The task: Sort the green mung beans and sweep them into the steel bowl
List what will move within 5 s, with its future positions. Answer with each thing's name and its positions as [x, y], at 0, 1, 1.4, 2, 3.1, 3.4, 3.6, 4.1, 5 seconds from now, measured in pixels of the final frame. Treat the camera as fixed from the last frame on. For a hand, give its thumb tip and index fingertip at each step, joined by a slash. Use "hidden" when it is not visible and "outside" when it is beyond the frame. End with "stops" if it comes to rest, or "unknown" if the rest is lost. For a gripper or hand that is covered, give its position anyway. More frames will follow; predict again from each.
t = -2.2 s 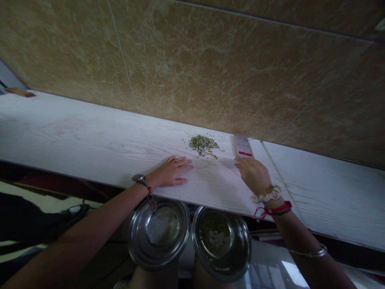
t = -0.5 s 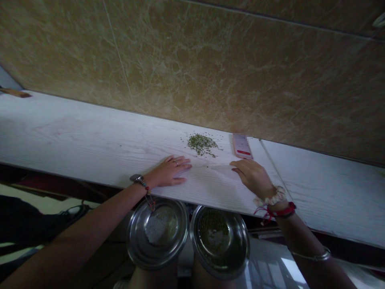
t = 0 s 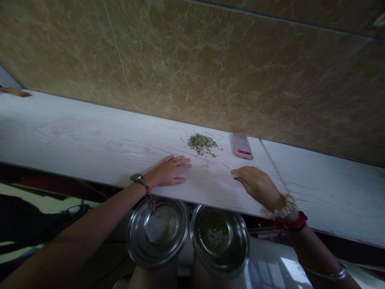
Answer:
translucent plastic scraper card: [226, 174] [242, 169] [231, 175] [222, 179] [235, 176] [227, 188] [224, 193] [237, 178] [223, 164]
left hand: [185, 180]/[191, 167] [184, 180]/[191, 167] [185, 180]/[190, 168] [187, 180]/[191, 167] [185, 180]/[191, 168] [185, 181]/[191, 168] [185, 181]/[191, 168] [185, 181]/[190, 168] [159, 166]/[162, 157]
right hand: [235, 176]/[229, 175] [252, 171]/[249, 171] [240, 177]/[236, 175] [230, 180]/[226, 181] [246, 178]/[239, 177] [238, 190]/[233, 189] [235, 195]/[230, 194] [246, 186]/[244, 189] [222, 168]/[221, 174]

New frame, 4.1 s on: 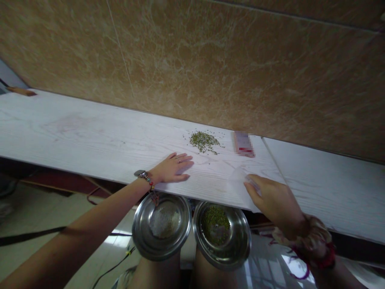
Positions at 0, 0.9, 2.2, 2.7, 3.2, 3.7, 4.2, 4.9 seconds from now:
translucent plastic scraper card: [239, 174] [226, 160] [193, 152] [169, 180] [184, 166] [213, 162] [213, 162] [225, 145]
left hand: [187, 177]/[193, 165] [162, 163]/[165, 154] [158, 162]/[161, 153] [158, 162]/[161, 153] [158, 162]/[161, 153] [162, 154]/[163, 149] [176, 154]/[177, 147] [175, 154]/[177, 147]
right hand: [247, 182]/[246, 185] [225, 164]/[223, 170] [200, 152]/[196, 150] [175, 177]/[170, 176] [194, 163]/[187, 158] [219, 161]/[213, 157] [220, 161]/[214, 157] [235, 145]/[231, 145]

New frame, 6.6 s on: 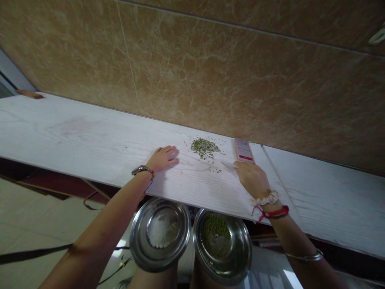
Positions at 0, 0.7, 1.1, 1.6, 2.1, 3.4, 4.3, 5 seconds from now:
translucent plastic scraper card: [229, 166] [222, 166] [224, 164] [222, 165] [223, 168] [218, 173] [230, 169] [229, 176]
small bunch of green mung beans: [215, 169] [215, 170] [215, 170] [215, 170] [215, 169] [213, 173] [218, 180] [218, 180]
right hand: [236, 168]/[233, 167] [229, 166]/[225, 165] [232, 164]/[227, 163] [231, 164]/[227, 164] [231, 167]/[227, 168] [227, 171]/[223, 172] [240, 168]/[233, 169] [241, 174]/[234, 174]

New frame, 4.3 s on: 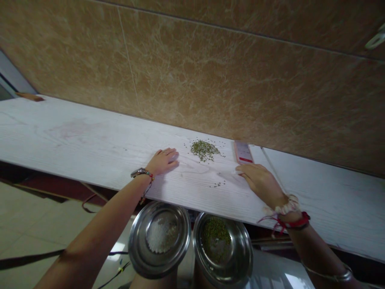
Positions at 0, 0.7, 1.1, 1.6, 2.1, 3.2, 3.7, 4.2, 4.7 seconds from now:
translucent plastic scraper card: [230, 172] [229, 179] [220, 183] [227, 181] [224, 187] [228, 189] [222, 191] [228, 203] [232, 200]
small bunch of green mung beans: [218, 184] [218, 184] [217, 184] [220, 190] [220, 192] [221, 196] [221, 201] [221, 206] [222, 205]
left hand: [176, 162]/[177, 155] [177, 162]/[178, 156] [176, 162]/[178, 156] [178, 165]/[185, 160] [180, 168]/[187, 160] [181, 172]/[186, 166] stops
right hand: [240, 172]/[233, 172] [241, 178]/[234, 177] [232, 181]/[224, 181] [237, 181]/[230, 179] [236, 187]/[231, 188] [237, 192]/[233, 193] [236, 188]/[228, 189] [243, 199]/[235, 202] [243, 203]/[236, 201]

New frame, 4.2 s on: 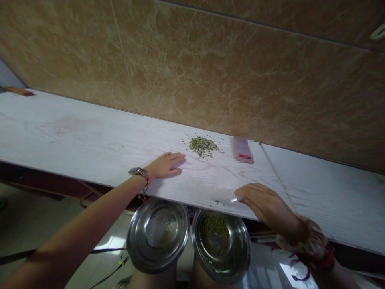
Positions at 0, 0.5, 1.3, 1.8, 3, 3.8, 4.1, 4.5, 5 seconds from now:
translucent plastic scraper card: [227, 198] [231, 196] [220, 212] [226, 175] [215, 155] [209, 153] [209, 151] [210, 156] [211, 154]
right hand: [242, 195]/[234, 197] [242, 199]/[235, 196] [232, 218]/[225, 216] [238, 178]/[233, 175] [224, 153]/[217, 154] [216, 156]/[211, 157] [219, 154]/[212, 154] [221, 157]/[215, 160] [220, 156]/[214, 158]

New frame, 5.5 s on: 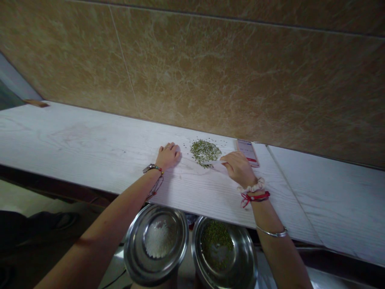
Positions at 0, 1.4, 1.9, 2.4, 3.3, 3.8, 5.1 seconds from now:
translucent plastic scraper card: [214, 164] [211, 160] [215, 161] [221, 163] [223, 165] [227, 164] [225, 168]
left hand: [178, 153]/[179, 149] [177, 153]/[178, 149] [182, 159]/[185, 155] stops
right hand: [224, 161]/[218, 163] [223, 159]/[218, 161] [225, 161]/[221, 162] [230, 161]/[225, 162] [233, 162]/[228, 163] [235, 162]/[230, 163] [233, 165]/[230, 167]

